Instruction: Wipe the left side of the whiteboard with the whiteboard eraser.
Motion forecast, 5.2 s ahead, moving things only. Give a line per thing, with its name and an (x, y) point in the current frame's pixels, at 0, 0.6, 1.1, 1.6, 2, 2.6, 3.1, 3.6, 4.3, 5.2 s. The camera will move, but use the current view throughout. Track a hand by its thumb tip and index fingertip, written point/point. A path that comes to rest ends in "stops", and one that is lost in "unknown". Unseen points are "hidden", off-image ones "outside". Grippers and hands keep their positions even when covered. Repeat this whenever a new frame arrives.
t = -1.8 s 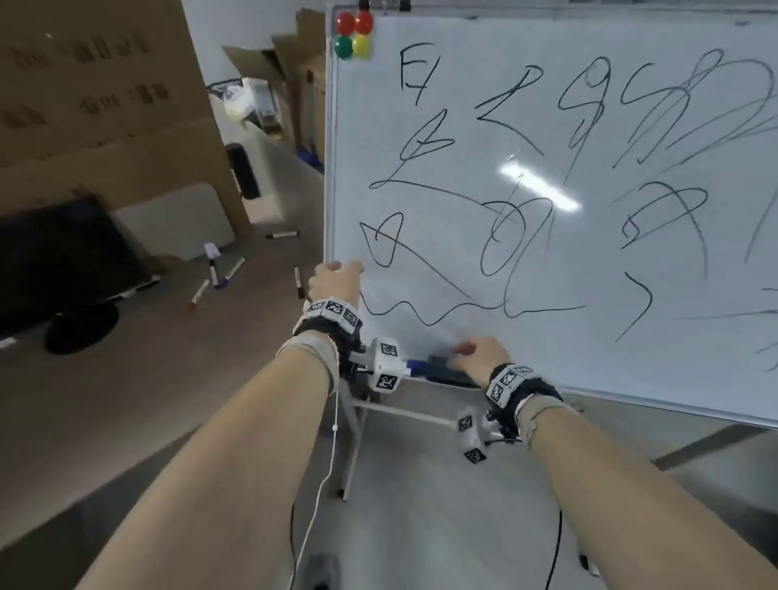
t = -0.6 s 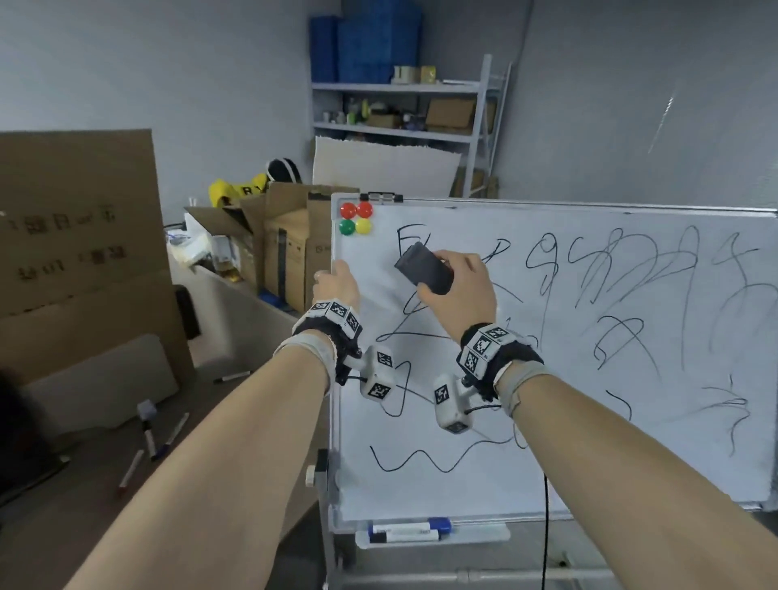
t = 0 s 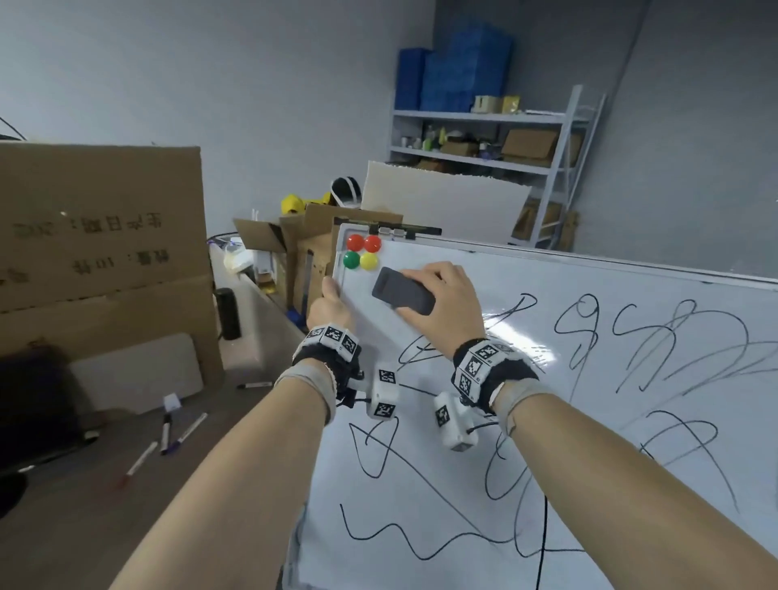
dark gray whiteboard eraser: (405, 292) (433, 291) (432, 307) (460, 319) (430, 318) (383, 361) (359, 425) (353, 431) (376, 462) (342, 496)
left hand: (324, 278)/(332, 303) (329, 292)/(332, 295) (317, 320)/(314, 314) (318, 323)/(330, 338) (314, 325)/(326, 344) (317, 351)/(328, 373) (309, 393)/(327, 408) (306, 396)/(327, 410) (318, 397)/(310, 435) (314, 422)/(303, 457)
right hand: (401, 307)/(408, 272) (423, 309)/(440, 275) (418, 329)/(440, 298) (438, 338)/(476, 320) (417, 344)/(443, 316) (370, 389)/(393, 360) (355, 452)/(369, 414) (352, 458)/(362, 420) (375, 488)/(388, 451) (343, 528)/(351, 487)

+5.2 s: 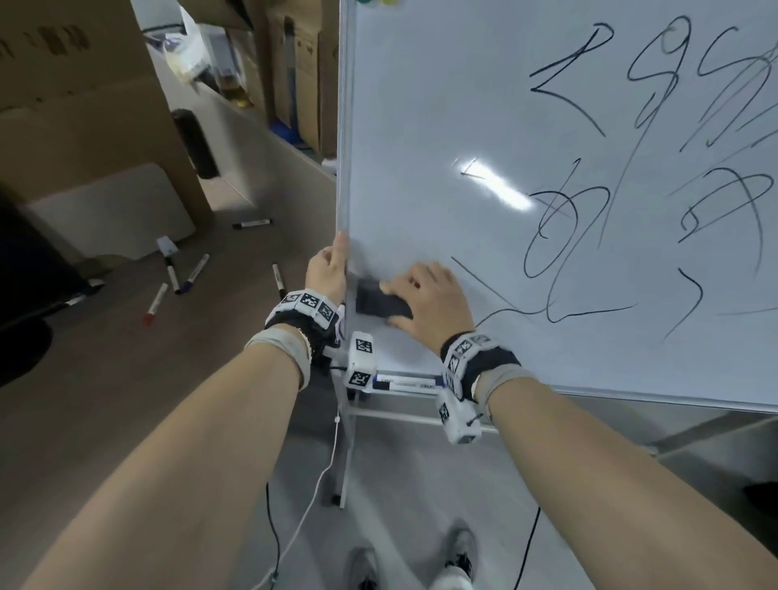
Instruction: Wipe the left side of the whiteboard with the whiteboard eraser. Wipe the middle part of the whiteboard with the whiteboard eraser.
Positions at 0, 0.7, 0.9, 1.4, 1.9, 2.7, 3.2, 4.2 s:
dark gray whiteboard eraser: (384, 300) (392, 337) (430, 264) (449, 284) (464, 310) (560, 254) (572, 292) (572, 296)
left hand: (344, 232)/(339, 268) (348, 254)/(349, 283) (345, 249)/(348, 278) (339, 250)/(344, 275) (339, 260)/(344, 276) (378, 309)/(347, 298) (445, 342)/(413, 343) (442, 327)/(401, 336)
right hand: (389, 327)/(393, 292) (399, 363)/(398, 329) (430, 290)/(442, 256) (448, 310)/(463, 277) (467, 335)/(482, 304) (560, 282)/(581, 248) (573, 321)/(588, 286) (575, 321)/(590, 285)

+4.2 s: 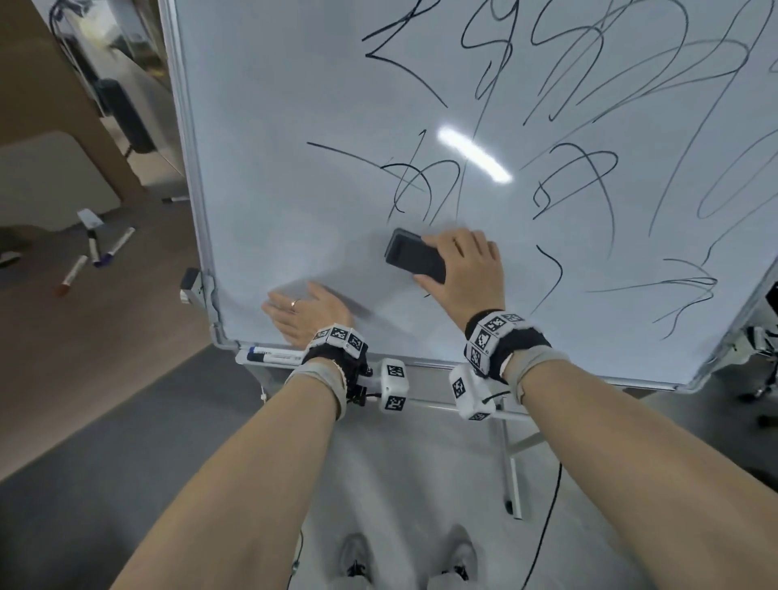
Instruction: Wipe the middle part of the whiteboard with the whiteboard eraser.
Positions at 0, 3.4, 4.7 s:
dark gray whiteboard eraser: (416, 255) (538, 283) (664, 249)
left hand: (308, 288)/(269, 297) (440, 321)/(407, 326) (532, 261)/(452, 294)
right hand: (419, 279)/(432, 245) (538, 309)/(552, 277) (652, 274)/(684, 252)

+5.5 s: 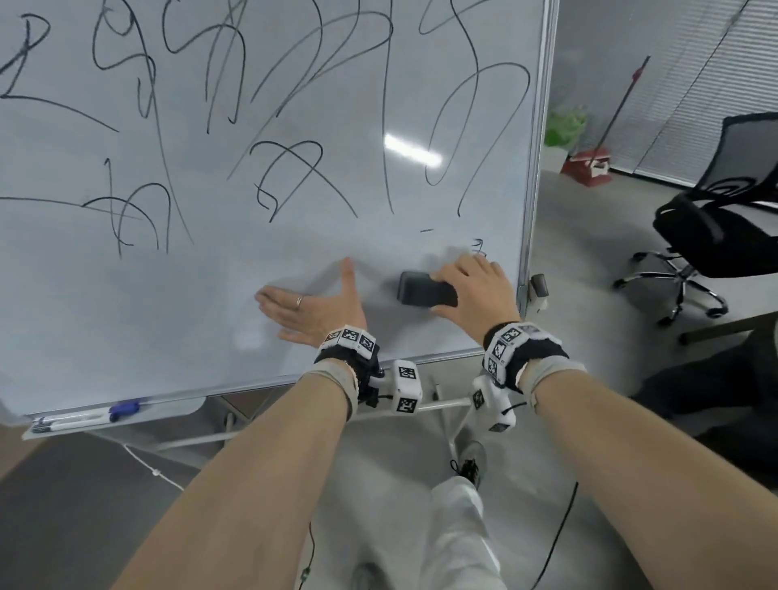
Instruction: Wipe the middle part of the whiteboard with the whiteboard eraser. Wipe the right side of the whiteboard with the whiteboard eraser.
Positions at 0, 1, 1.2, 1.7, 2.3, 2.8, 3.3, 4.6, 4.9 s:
dark gray whiteboard eraser: (428, 290) (450, 308) (495, 233) (487, 184) (329, 193) (328, 156) (362, 176) (232, 147) (189, 217)
left hand: (347, 259)/(266, 294) (347, 251)/(273, 288) (346, 253)/(273, 288) (319, 224)/(256, 264) (218, 264)/(174, 291) (185, 268)/(141, 295) (197, 267)/(154, 299) (144, 275)/(109, 290) (112, 292)/(81, 310)
right hand: (434, 312)/(440, 279) (452, 329)/(467, 303) (478, 252)/(513, 242) (469, 188)/(512, 178) (320, 217)/(347, 187) (309, 178)/(345, 157) (346, 193)/(384, 171) (235, 166)/(250, 125) (200, 234)/(191, 191)

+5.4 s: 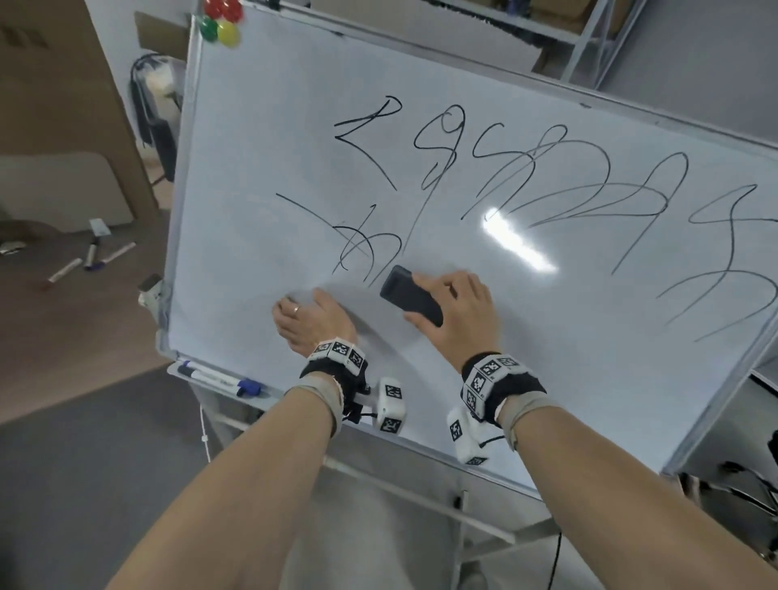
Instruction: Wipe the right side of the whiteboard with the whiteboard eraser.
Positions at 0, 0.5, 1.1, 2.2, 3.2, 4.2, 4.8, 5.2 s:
dark gray whiteboard eraser: (412, 296) (478, 295) (370, 226) (322, 201) (381, 101) (329, 127) (413, 189) (393, 177)
left hand: (315, 293)/(286, 300) (330, 296)/(293, 310) (254, 294)/(226, 304) (273, 260)/(227, 274) (305, 216)/(262, 224) (313, 212)/(264, 217) (355, 209)/(302, 206) (330, 210)/(296, 212)
right hand: (412, 313)/(423, 278) (478, 311)/(495, 277) (371, 248)/(384, 212) (325, 219)/(328, 181) (385, 122)/(401, 81) (333, 147)/(334, 101) (415, 204)/(415, 161) (394, 196)/(397, 152)

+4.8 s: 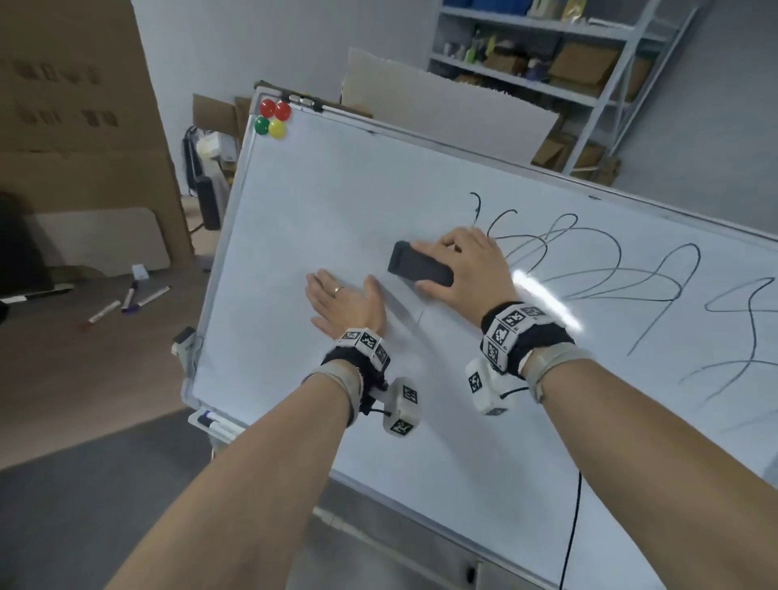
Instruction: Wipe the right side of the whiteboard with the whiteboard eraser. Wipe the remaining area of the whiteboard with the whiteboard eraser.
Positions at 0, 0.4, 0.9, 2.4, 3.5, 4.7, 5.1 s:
dark gray whiteboard eraser: (421, 265) (401, 255) (430, 298) (514, 189) (578, 228) (517, 292) (644, 291)
left hand: (367, 279)/(318, 274) (343, 281)/(312, 279) (349, 300)/(320, 300) (390, 264)/(343, 249) (459, 282)/(391, 262) (463, 272)/(409, 254) (480, 283)/(433, 263)
right hand: (422, 279)/(423, 241) (402, 272)/(406, 233) (431, 315)/(434, 275) (513, 209)/(534, 168) (572, 244)/(601, 212) (511, 312)/(524, 269) (624, 297)/(673, 277)

